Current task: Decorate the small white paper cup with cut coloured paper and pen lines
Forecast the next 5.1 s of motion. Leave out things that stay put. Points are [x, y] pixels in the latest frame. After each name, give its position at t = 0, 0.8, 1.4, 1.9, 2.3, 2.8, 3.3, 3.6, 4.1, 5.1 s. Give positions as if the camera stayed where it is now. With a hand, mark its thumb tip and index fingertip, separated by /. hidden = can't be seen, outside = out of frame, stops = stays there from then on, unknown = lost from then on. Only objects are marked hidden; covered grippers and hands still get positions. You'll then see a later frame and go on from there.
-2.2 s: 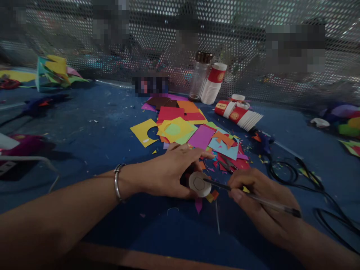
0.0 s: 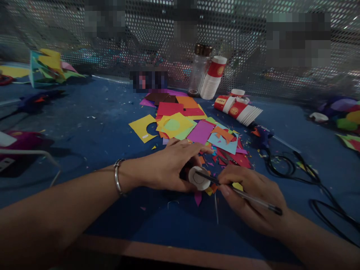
clear pen with black cap: [238, 192] [232, 190] [238, 184] [239, 183] [238, 185] [238, 175] [240, 176] [239, 175] [239, 175] [233, 164]
left hand: [198, 193]/[212, 156] [198, 192]/[213, 157] [194, 190]/[215, 159] [194, 189]/[214, 157] [193, 188]/[214, 159] [192, 188]/[211, 159] [197, 190]/[211, 160] [199, 190]/[212, 161] [199, 189]/[213, 162] [198, 192]/[205, 168]
right hand: [223, 184]/[220, 194] [217, 184]/[216, 191] [225, 177]/[225, 187] [225, 175]/[225, 186] [224, 179]/[224, 189] [224, 170]/[225, 179] [225, 171]/[227, 181] [223, 172]/[227, 181] [225, 172]/[228, 183] [221, 159]/[227, 173]

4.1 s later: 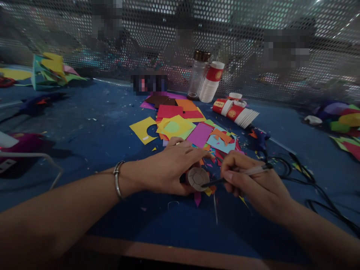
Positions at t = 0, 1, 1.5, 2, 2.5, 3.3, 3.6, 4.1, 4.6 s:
clear pen with black cap: [237, 175] [231, 165] [240, 168] [249, 171] [241, 176] [239, 177] [240, 179] [240, 182] [241, 179]
left hand: [199, 190]/[212, 163] [197, 192]/[205, 169] [197, 192]/[208, 164] [199, 196]/[209, 159] stops
right hand: [224, 172]/[227, 183] [220, 160]/[225, 174] [225, 162]/[230, 176] [232, 163]/[233, 177] [225, 167]/[226, 181] [223, 169]/[223, 178] [223, 170]/[223, 179] [223, 173]/[222, 183] [224, 170]/[224, 179]

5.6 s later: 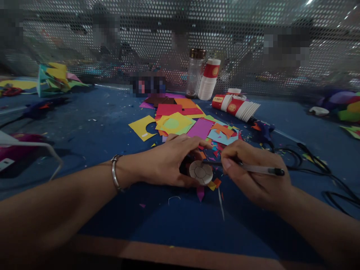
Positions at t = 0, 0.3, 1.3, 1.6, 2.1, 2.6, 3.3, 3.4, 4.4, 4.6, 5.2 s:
clear pen with black cap: [243, 167] [245, 168] [243, 170] [244, 171] [244, 174] [246, 174] [243, 171] [243, 171] [245, 176] stops
right hand: [225, 160]/[224, 169] [227, 160]/[224, 169] [225, 161]/[223, 171] [225, 161]/[222, 171] [225, 164]/[223, 176] [225, 164]/[223, 174] [224, 162]/[222, 172] [224, 163]/[223, 172] [224, 165]/[221, 175] stops

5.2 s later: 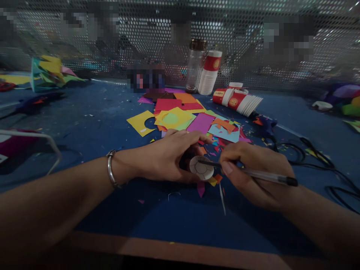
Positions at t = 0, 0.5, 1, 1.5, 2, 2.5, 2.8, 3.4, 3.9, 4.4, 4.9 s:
clear pen with black cap: [247, 172] [243, 169] [242, 170] [243, 173] [243, 173] [246, 171] [246, 171] [245, 172] [247, 173] [250, 169] [257, 165]
right hand: [224, 162]/[222, 172] [223, 160]/[219, 168] [221, 163]/[221, 172] [222, 164]/[222, 173] [223, 163]/[222, 173] [223, 162]/[222, 172] [224, 162]/[222, 172] [222, 162]/[221, 173] [223, 164]/[222, 173] [227, 160]/[223, 170] [231, 157]/[232, 168]

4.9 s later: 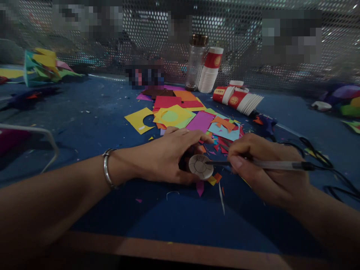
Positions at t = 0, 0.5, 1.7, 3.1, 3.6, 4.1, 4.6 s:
clear pen with black cap: [259, 164] [259, 157] [248, 150] [243, 147] [241, 148] stops
left hand: [200, 181]/[213, 146] [198, 181]/[214, 145] [199, 182]/[211, 150] [197, 182]/[212, 150] [196, 181]/[210, 153] stops
right hand: [232, 156]/[233, 168] [235, 148]/[238, 166] [218, 144]/[232, 165] [216, 143]/[228, 162] stops

